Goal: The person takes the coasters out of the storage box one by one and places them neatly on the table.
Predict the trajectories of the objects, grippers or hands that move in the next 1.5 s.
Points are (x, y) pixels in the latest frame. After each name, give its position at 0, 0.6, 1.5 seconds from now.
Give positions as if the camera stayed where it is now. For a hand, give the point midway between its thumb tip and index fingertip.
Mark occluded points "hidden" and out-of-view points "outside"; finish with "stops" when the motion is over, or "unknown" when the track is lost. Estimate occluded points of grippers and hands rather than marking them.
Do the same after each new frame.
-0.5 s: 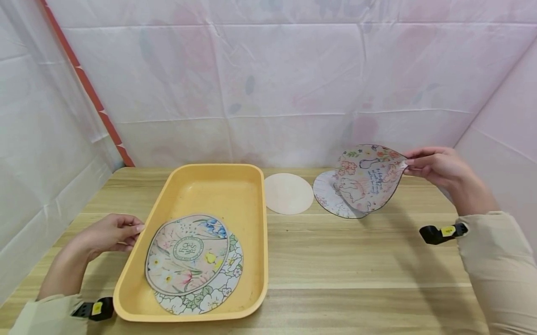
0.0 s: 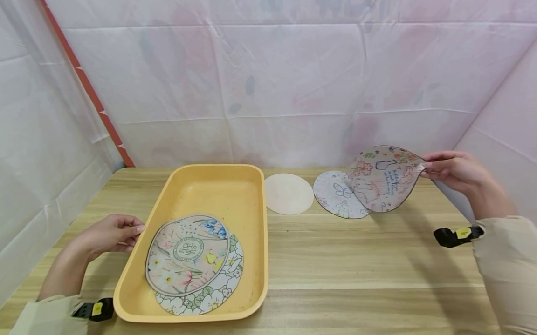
left hand: (149, 235) (117, 266) unknown

